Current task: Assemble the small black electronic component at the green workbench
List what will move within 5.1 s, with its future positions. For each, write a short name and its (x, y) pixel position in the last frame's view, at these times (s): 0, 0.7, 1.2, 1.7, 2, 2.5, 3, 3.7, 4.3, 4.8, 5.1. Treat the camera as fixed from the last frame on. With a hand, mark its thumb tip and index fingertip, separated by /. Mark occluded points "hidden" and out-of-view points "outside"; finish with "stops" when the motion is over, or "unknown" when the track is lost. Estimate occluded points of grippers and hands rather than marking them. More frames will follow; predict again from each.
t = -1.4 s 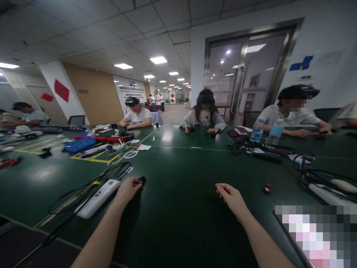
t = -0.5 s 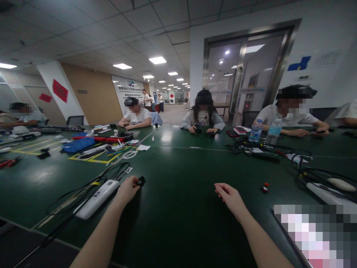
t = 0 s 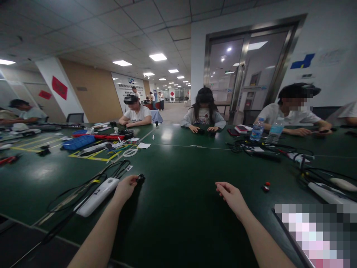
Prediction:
left hand: (136, 183)/(139, 179) (137, 182)/(137, 177) (139, 183)/(139, 179) (139, 180)/(138, 180) (141, 180)/(139, 181) (140, 182)/(139, 182) (139, 183)/(138, 182) (140, 181)/(139, 181) (140, 184)/(139, 179) (139, 180)/(139, 180) (142, 179)/(142, 178)

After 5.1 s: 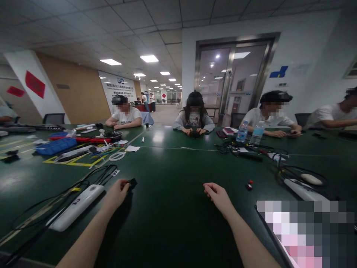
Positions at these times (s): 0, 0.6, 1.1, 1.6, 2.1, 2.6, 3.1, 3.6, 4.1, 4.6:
small black electronic component: (133, 183) (196, 190) (199, 196) (198, 196) (197, 196) (195, 196) (195, 195) stops
small silver metal plate: hidden (195, 193) (196, 198) (195, 198) hidden hidden hidden (206, 181) (208, 180) (199, 188)
left hand: (129, 183)/(129, 183) (187, 198)/(194, 188) (186, 201)/(194, 193) (185, 199)/(193, 191) (185, 198)/(192, 191) (185, 198)/(192, 191) (185, 198)/(192, 191) (185, 198)/(192, 191) (185, 193)/(190, 191) (188, 188)/(192, 191)
right hand: (207, 187)/(204, 186) (207, 188)/(203, 185) (201, 203)/(196, 193) (199, 203)/(194, 193) (197, 201)/(193, 197) (197, 200)/(193, 196) (197, 199)/(192, 194) (207, 185)/(206, 180) (210, 183)/(208, 178) (200, 190)/(199, 185)

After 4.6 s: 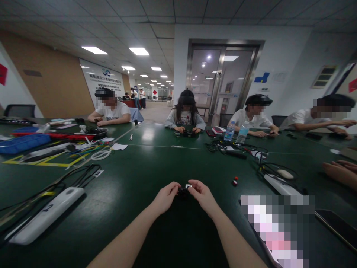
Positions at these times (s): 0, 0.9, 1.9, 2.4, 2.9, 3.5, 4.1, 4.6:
small black electronic component: (183, 191) (183, 194) (174, 190) (112, 186) stops
small silver metal plate: (189, 186) (183, 191) (172, 187) (109, 183) (108, 185) (107, 184) hidden hidden
left hand: (178, 187)/(181, 189) (181, 187)/(183, 191) (170, 189)/(172, 188) (106, 186)/(106, 186) (107, 186)/(107, 186) (107, 187)/(106, 187) stops

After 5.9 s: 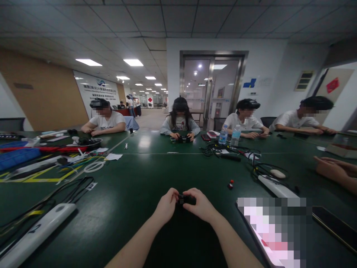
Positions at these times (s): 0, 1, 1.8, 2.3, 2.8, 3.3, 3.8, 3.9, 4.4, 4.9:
small black electronic component: (186, 199) (184, 202) (183, 200) (183, 200) (184, 200) (184, 199) (183, 200) (183, 201) (178, 198) (112, 196)
small silver metal plate: (181, 201) hidden (198, 181) (198, 181) (191, 186) (187, 190) (183, 194) (182, 195) (176, 194) (109, 193)
left hand: (175, 195)/(179, 197) (174, 197)/(179, 199) (175, 198)/(180, 200) (176, 197)/(180, 199) (179, 195)/(182, 195) (179, 195)/(182, 196) (181, 197)/(182, 193) (181, 198)/(182, 195) (174, 196)/(175, 196) (110, 194)/(109, 194)
right hand: (186, 206)/(183, 195) (183, 207)/(181, 202) (200, 182)/(198, 180) (200, 182)/(198, 179) (193, 188)/(192, 184) (188, 192)/(187, 187) (184, 198)/(182, 192) (183, 199)/(182, 193) (191, 189)/(187, 189) (191, 189)/(187, 190)

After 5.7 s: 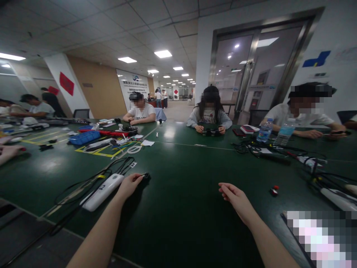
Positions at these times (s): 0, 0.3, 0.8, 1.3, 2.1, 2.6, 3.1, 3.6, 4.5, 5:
small black electronic component: (147, 177) (146, 177) (147, 177) (146, 176) (147, 177) (146, 177) (147, 178) (145, 178) (153, 179) (193, 184)
left hand: (144, 177)/(144, 177) (144, 178)/(144, 178) (144, 178)/(144, 178) (144, 177)/(143, 178) (143, 179)/(144, 178) (145, 177)/(143, 178) (145, 177)/(143, 179) (141, 173)/(141, 177) (147, 174)/(149, 176) (187, 179)/(189, 180)

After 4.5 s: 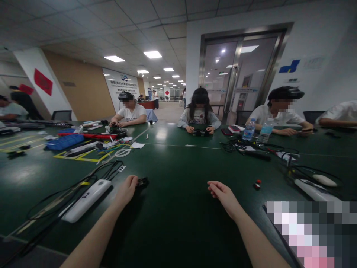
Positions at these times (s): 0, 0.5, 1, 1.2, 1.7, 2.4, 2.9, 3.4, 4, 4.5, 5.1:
small black electronic component: (143, 182) (183, 184) (203, 193) (204, 194) (203, 192) (202, 192) (202, 190) (202, 192) (195, 192) (132, 181) (131, 182)
small silver metal plate: hidden hidden (200, 194) (201, 194) (207, 188) (215, 179) (206, 184) (202, 189) (195, 189) (129, 179) (128, 180)
left hand: (136, 177)/(138, 180) (178, 180)/(180, 180) (192, 191)/(198, 189) (191, 193)/(198, 189) (190, 192)/(197, 188) (190, 193)/(197, 189) (195, 187)/(198, 187) (201, 191)/(202, 190) (192, 191)/(194, 190) (128, 181)/(127, 180) (127, 182)/(128, 181)
right hand: (212, 184)/(207, 183) (212, 185)/(208, 183) (206, 200)/(202, 189) (205, 202)/(201, 191) (204, 194)/(202, 189) (218, 181)/(216, 177) (208, 187)/(207, 182) (203, 193)/(201, 187) (211, 186)/(207, 183) stops

